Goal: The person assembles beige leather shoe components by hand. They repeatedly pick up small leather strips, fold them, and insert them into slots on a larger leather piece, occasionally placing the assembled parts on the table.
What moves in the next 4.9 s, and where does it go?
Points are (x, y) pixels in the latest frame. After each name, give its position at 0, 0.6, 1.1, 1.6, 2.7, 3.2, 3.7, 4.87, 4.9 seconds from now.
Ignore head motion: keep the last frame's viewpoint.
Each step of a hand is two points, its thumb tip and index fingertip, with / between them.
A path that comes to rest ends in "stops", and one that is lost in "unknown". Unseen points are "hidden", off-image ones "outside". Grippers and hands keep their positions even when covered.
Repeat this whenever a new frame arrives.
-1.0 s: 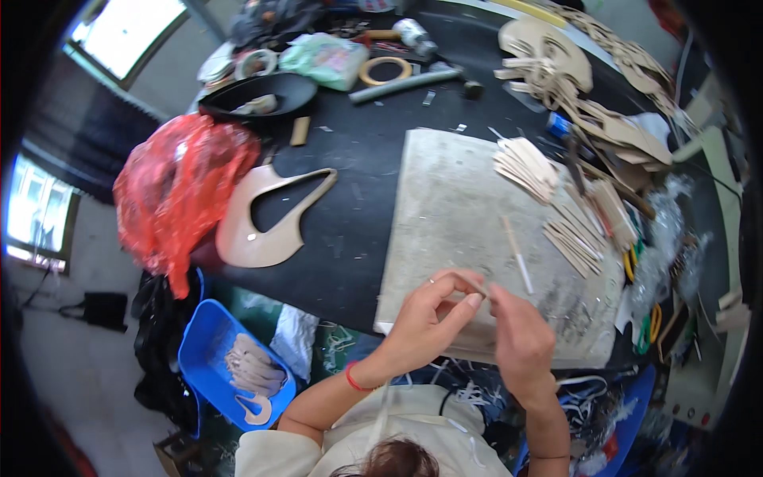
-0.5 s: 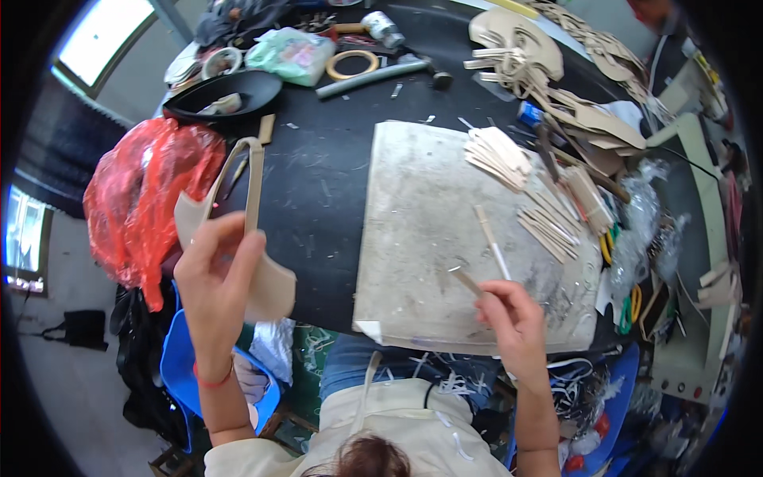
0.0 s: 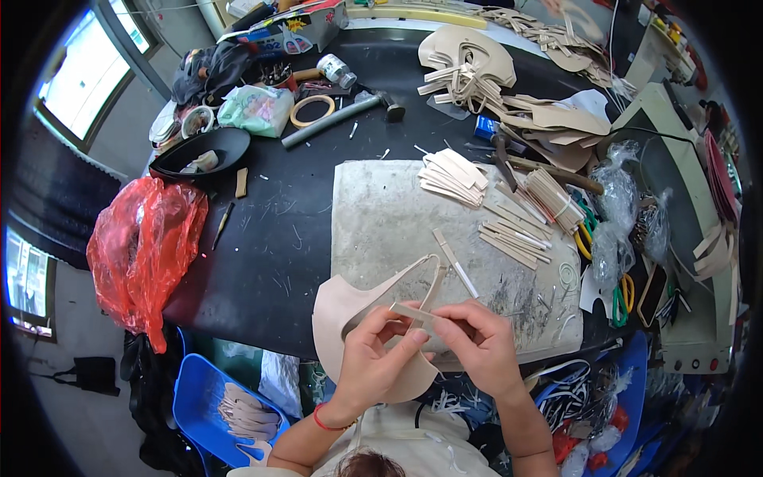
beige leather shoe upper: (336, 320) (330, 324) (332, 335) (332, 336) (299, 334) (298, 333) (297, 353) (340, 354) (339, 353)
narrow beige leather strip: (414, 312) (416, 335) (438, 344) (434, 344) (391, 313) (396, 311) (289, 306) (431, 353) (431, 354)
stack of wide beige leather strips: (460, 168) (460, 168) (460, 168) (460, 168) (453, 166) (473, 146) (394, 284) (403, 292) (403, 292)
left hand: (421, 336)/(419, 307) (404, 329)/(406, 308) (408, 344)/(412, 333) (409, 345)/(413, 338) (364, 322)/(367, 315) (372, 322)/(374, 312) (263, 322)/(267, 311) (416, 354)/(411, 346) (416, 354)/(411, 345)
right hand: (439, 326)/(434, 314) (430, 340)/(427, 334) (430, 349)/(454, 327) (432, 349)/(437, 327) (462, 165)/(467, 161) (475, 152)/(478, 144) (404, 293)/(401, 270) (458, 347)/(455, 342) (456, 347)/(454, 343)

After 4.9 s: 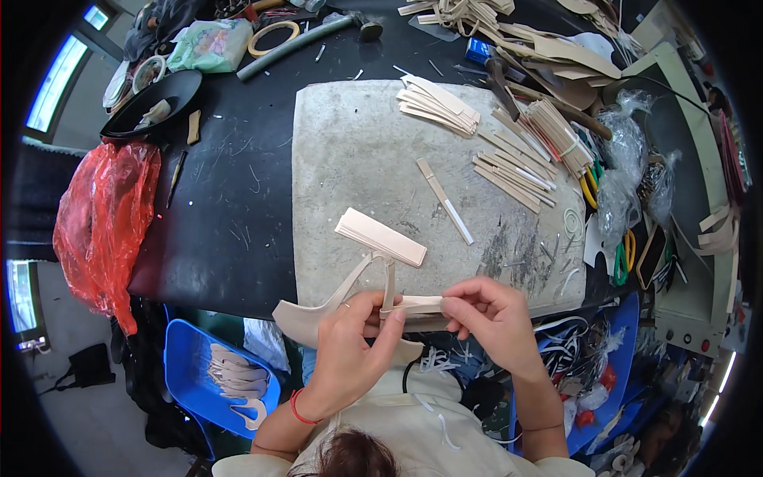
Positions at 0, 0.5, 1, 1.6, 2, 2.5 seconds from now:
beige leather shoe upper: (305, 321) (304, 317) (296, 366) (187, 210) stops
narrow beige leather strip: (417, 310) (416, 308) (316, 288) (259, 263) stops
wide beige leather strip: (421, 302) (417, 300) (323, 280) (265, 259) stops
narrow beige leather strip: hidden hidden hidden (407, 234) (387, 276) (385, 301)
left hand: (399, 312)/(393, 301) (398, 306)/(391, 298) (276, 309)/(267, 284) (353, 285)/(361, 258) (408, 290)/(413, 286) (403, 301)/(407, 294)
right hand: (447, 303)/(444, 297) (438, 299)/(446, 296) (505, 263)/(509, 253) (440, 236)/(444, 225) (435, 293)/(433, 277) (427, 296)/(428, 287)

